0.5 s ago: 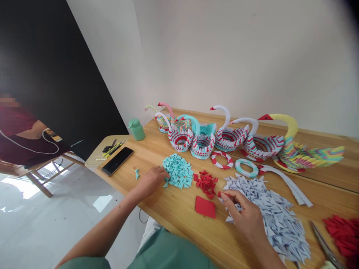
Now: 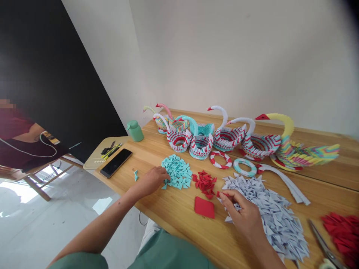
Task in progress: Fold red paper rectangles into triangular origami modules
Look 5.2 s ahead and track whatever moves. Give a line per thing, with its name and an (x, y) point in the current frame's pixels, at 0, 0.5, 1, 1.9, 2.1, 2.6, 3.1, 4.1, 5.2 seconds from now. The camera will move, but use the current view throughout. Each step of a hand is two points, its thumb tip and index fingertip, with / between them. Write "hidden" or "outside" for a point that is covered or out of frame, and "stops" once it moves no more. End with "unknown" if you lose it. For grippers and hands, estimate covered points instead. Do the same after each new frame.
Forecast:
left hand: (163, 179)/(170, 182) (167, 180)/(168, 183) (166, 181)/(169, 183) (165, 168)/(166, 165) (167, 170)/(166, 169) (169, 169)/(171, 171) (169, 186)/(166, 184) (172, 176)/(172, 175) (170, 161)/(171, 159)

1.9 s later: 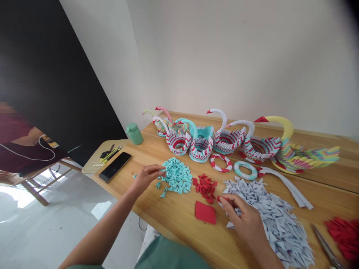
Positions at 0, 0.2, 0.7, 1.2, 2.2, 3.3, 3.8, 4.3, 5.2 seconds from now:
teal triangular paper module: hidden hidden hidden hidden (151, 211) (151, 211) (149, 213) (154, 208) (162, 201)
left hand: (164, 172)/(165, 169) (166, 174)/(165, 173) (168, 173)/(170, 175) (169, 191)/(165, 188) (171, 181)/(172, 179) (169, 165)/(171, 163) (151, 209)/(146, 208) (155, 195)/(155, 201) (164, 194)/(159, 168)

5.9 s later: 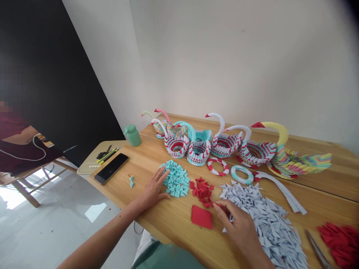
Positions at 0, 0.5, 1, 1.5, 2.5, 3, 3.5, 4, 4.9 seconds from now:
left hand: (169, 195)/(169, 171) (169, 168)/(169, 157) (171, 162)/(174, 156) (173, 161)/(175, 161) (175, 166)/(175, 168) (176, 163)/(176, 164) (187, 187)/(185, 186) (190, 187)/(191, 190) (174, 177)/(178, 175)

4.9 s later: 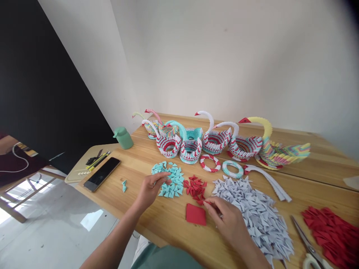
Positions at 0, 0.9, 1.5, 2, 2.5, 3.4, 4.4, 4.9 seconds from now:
small folded red paper piece: (203, 202) (204, 202) (203, 200) (214, 202) (211, 199) (210, 199) stops
left hand: (165, 177)/(170, 175) (176, 174)/(181, 177) (162, 162)/(167, 163) (196, 189)/(199, 189) unknown
right hand: (207, 202)/(205, 204) (208, 202)/(206, 204) (208, 202)/(206, 204) (218, 201)/(216, 204) (216, 201)/(214, 201) (215, 200)/(212, 202) stops

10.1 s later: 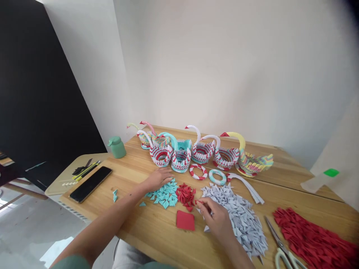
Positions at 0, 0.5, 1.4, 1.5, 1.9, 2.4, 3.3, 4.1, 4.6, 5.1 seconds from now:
small folded red paper piece: (196, 202) (198, 201) (203, 198) (203, 198) (202, 199) (199, 198) (199, 198) (199, 202) (200, 198) (201, 199)
left hand: (172, 180)/(175, 177) (175, 188)/(179, 189) (202, 198)/(199, 206) (202, 199)/(199, 206) (200, 201)/(200, 209) (200, 199)/(198, 209) (198, 204)/(199, 208) (200, 197)/(195, 205) (203, 199)/(200, 201) (201, 198)/(199, 204)
right hand: (199, 203)/(197, 206) (202, 202)/(200, 206) (207, 200)/(204, 204) (206, 200)/(204, 205) (206, 198)/(205, 195) (204, 200)/(199, 200) (203, 200)/(200, 196) (204, 202)/(204, 209) (207, 202)/(204, 204) (204, 202)/(202, 203)

